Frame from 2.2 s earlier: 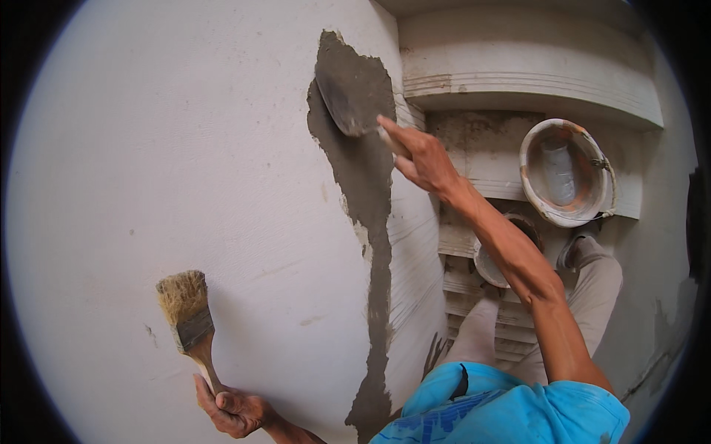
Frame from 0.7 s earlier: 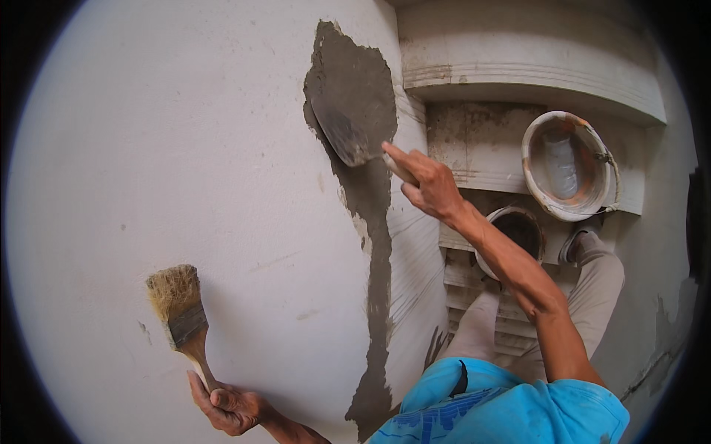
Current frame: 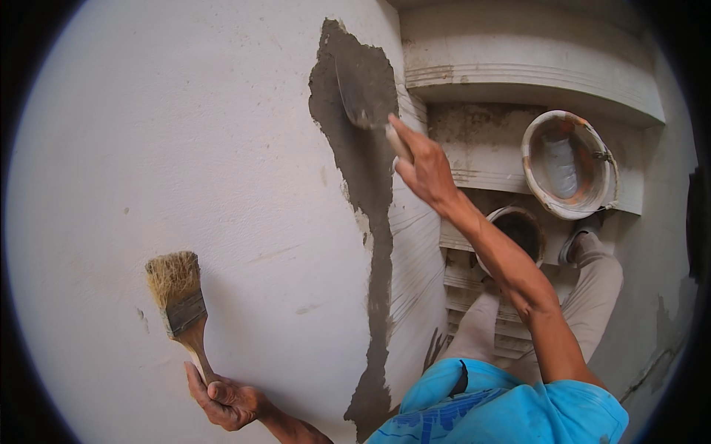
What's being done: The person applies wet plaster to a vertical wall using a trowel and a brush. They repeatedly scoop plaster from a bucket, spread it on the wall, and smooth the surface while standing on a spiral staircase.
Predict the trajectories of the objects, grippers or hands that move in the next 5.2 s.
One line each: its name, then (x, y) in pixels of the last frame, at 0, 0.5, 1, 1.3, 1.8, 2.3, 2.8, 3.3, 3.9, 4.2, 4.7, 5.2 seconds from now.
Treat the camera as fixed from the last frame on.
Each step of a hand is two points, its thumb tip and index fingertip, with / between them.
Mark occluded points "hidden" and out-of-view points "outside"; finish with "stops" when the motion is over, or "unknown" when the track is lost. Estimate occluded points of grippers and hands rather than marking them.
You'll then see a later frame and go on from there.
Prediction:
metal trowel with wooden handle: (362, 109) (359, 100) (384, 116) (366, 127) (365, 121) (358, 162) (360, 158) (357, 179) (365, 157) (348, 166) (378, 141) (371, 138)
wide paintbrush with wooden handle: (184, 314) (184, 313) (178, 317) (172, 320) (170, 319) (169, 321) (168, 319) (170, 319) (172, 314) (167, 318) (162, 320) (164, 314)
left hand: (205, 394)/(188, 368) (204, 394)/(187, 366) (201, 395)/(181, 370) (195, 391)/(178, 371) (195, 396)/(178, 370) (195, 398)/(179, 372) (193, 393)/(178, 369) (195, 396)/(177, 372) (196, 394)/(181, 368) (194, 400)/(178, 374) (190, 398)/(177, 374) (203, 401)/(176, 370)
right hand: (406, 158)/(395, 115) (403, 148)/(392, 105) (415, 162)/(410, 124) (408, 168)/(394, 132) (405, 162)/(396, 123) (411, 198)/(393, 160) (414, 195)/(395, 157) (413, 212)/(395, 175) (414, 198)/(402, 158) (404, 200)/(383, 164) (414, 183)/(405, 147) (413, 184)/(400, 147)

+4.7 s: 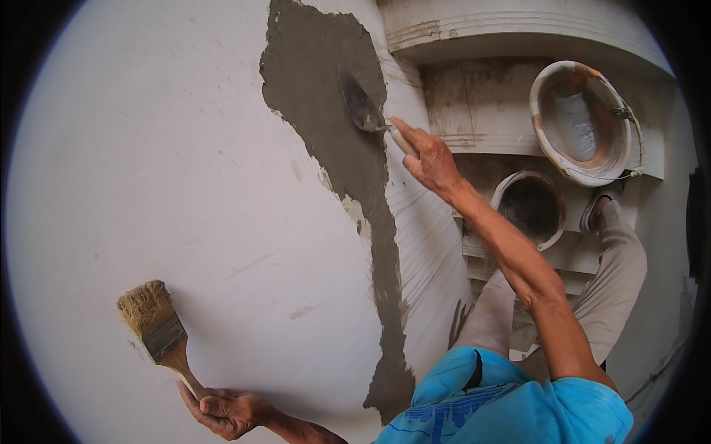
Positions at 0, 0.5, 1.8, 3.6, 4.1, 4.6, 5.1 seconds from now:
metal trowel with wooden handle: (364, 114) (355, 113) (368, 142) (409, 128) (406, 156) (395, 163) (392, 157)
right hand: (412, 156)/(396, 117) (410, 158)/(389, 119) (427, 175)/(404, 137) (445, 169)/(435, 134) (451, 183)/(437, 152) (440, 191)/(423, 159) (448, 188)/(424, 157)

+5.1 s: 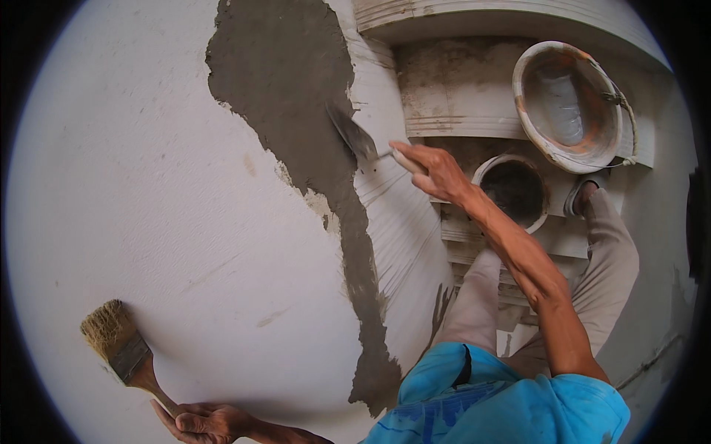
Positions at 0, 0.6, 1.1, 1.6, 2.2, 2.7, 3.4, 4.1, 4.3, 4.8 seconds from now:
metal trowel with wooden handle: (361, 143) (366, 177) (365, 197) (599, 95) (615, 95) (608, 93) (563, 82) (352, 44) (340, 50) (327, 60)
wide paintbrush with wooden handle: (128, 355) (129, 356) (131, 355) (491, 157) (535, 109) (545, 113) (499, 91) (316, 9) (314, 14) (275, 12)
left hand: (173, 427)/(155, 403) (174, 429)/(157, 403) (179, 424)/(158, 399) (455, 182)/(457, 165) (537, 111)/(530, 109) (538, 115)/(533, 112) (474, 96)/(470, 92) (305, 4)/(295, 5) (302, 5)/(289, 3) outside
right hand: (423, 174)/(396, 142) (421, 208)/(401, 175) (424, 228)/(404, 194) (591, 176)/(602, 124) (607, 175)/(619, 129) (609, 173)/(619, 126) (577, 169)/(571, 117) (376, 93)/(375, 57) (369, 93)/(366, 63) (369, 111)/(355, 73)

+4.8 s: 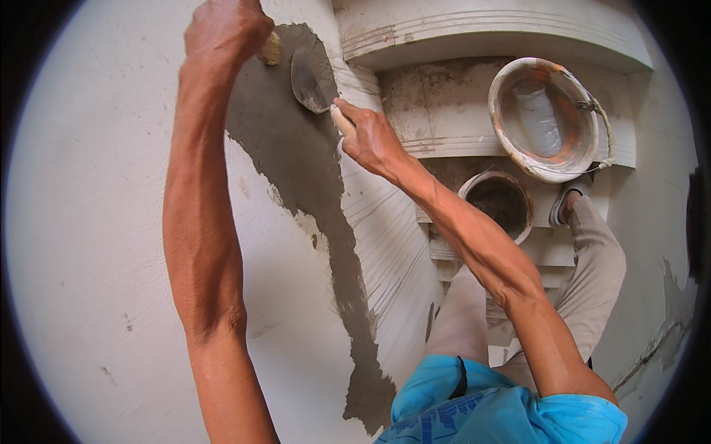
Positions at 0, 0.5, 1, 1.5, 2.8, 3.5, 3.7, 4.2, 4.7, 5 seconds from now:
metal trowel with wooden handle: (315, 91) (330, 83) (319, 113) (296, 109) (318, 92) (343, 115) (315, 97) (325, 91) (323, 98) (338, 105)
wide paintbrush with wooden handle: (269, 47) (309, 39) (248, 52) (244, 26) (196, 122) (223, 163) (241, 191) (270, 218) (280, 223) (271, 214)
left hand: (249, 18)/(237, 17) (300, 28)/(288, 26) (219, 34)/(211, 42) (209, 23)/(211, 27) (169, 221)/(180, 194) (195, 270)/(205, 237) (220, 291)/(223, 258) (247, 307)/(253, 277) (257, 308)/(263, 280) (250, 301)/(255, 273)
right hand: (354, 137)/(341, 103) (359, 125)/(356, 89) (367, 156)/(352, 116) (355, 151)/(334, 111) (363, 144)/(351, 103) (380, 159)/(369, 119) (364, 149)/(350, 106) (370, 142)/(356, 99) (368, 150)/(354, 108) (375, 151)/(365, 110)

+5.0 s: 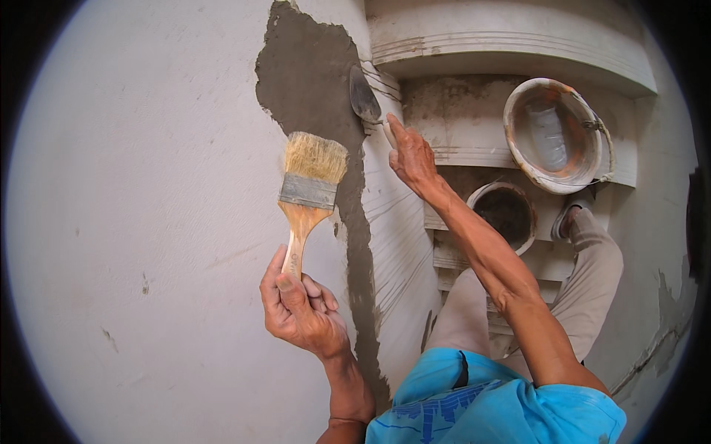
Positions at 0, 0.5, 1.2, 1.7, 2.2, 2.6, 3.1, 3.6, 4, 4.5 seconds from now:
metal trowel with wooden handle: (367, 104) (367, 126) (356, 88) (353, 76) (366, 96) (364, 102) (381, 104) (377, 120) (369, 128) (354, 110)
wide paintbrush with wooden handle: (308, 192) (287, 174) (286, 216) (295, 228) (320, 240) (326, 239) (334, 241) (349, 243) (351, 245) (356, 248)
left hand: (278, 275)/(284, 249) (258, 264)/(264, 236) (261, 301)/(266, 272) (269, 309)/(274, 282) (290, 311)/(295, 287) (295, 311)/(300, 285) (302, 310)/(307, 285) (313, 307)/(319, 284) (316, 308)/(323, 286) (322, 309)/(329, 288)
right hand: (397, 151)/(391, 112) (406, 168)/(396, 132) (394, 136)/(382, 99) (388, 129)/(377, 91) (401, 145)/(389, 109) (400, 148)/(390, 112) (410, 153)/(406, 116) (413, 161)/(403, 128) (410, 160)/(400, 131) (396, 152)/(384, 115)

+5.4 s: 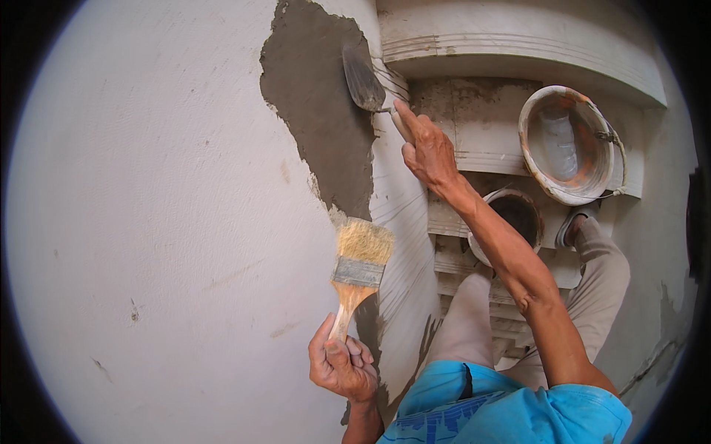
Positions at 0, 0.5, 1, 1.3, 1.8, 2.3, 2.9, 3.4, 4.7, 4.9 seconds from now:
metal trowel with wooden handle: (367, 91) (363, 94) (368, 100) (365, 131) (362, 133) (356, 113) (361, 141) (372, 132) (378, 90) (369, 83)
wide paintbrush with wooden handle: (358, 273) (357, 274) (360, 286) (359, 285) (354, 290) (351, 293) (358, 294) (361, 290) (354, 291) (354, 291)
left hand: (323, 342)/(329, 316) (321, 344)/(327, 318) (325, 358)/(331, 330) (324, 356)/(330, 329) (322, 358)/(328, 331) (319, 357)/(326, 332) (325, 358)/(333, 333) (328, 354)/(334, 330) (322, 358)/(328, 332) (322, 358)/(328, 332)
right hand: (415, 145)/(399, 101) (406, 153)/(391, 107) (402, 148)/(395, 108) (403, 180)/(397, 139) (408, 181)/(396, 138) (399, 163)/(387, 123) (417, 181)/(399, 140) (417, 174)/(403, 137) (409, 139)/(404, 103) (401, 135)/(394, 96)

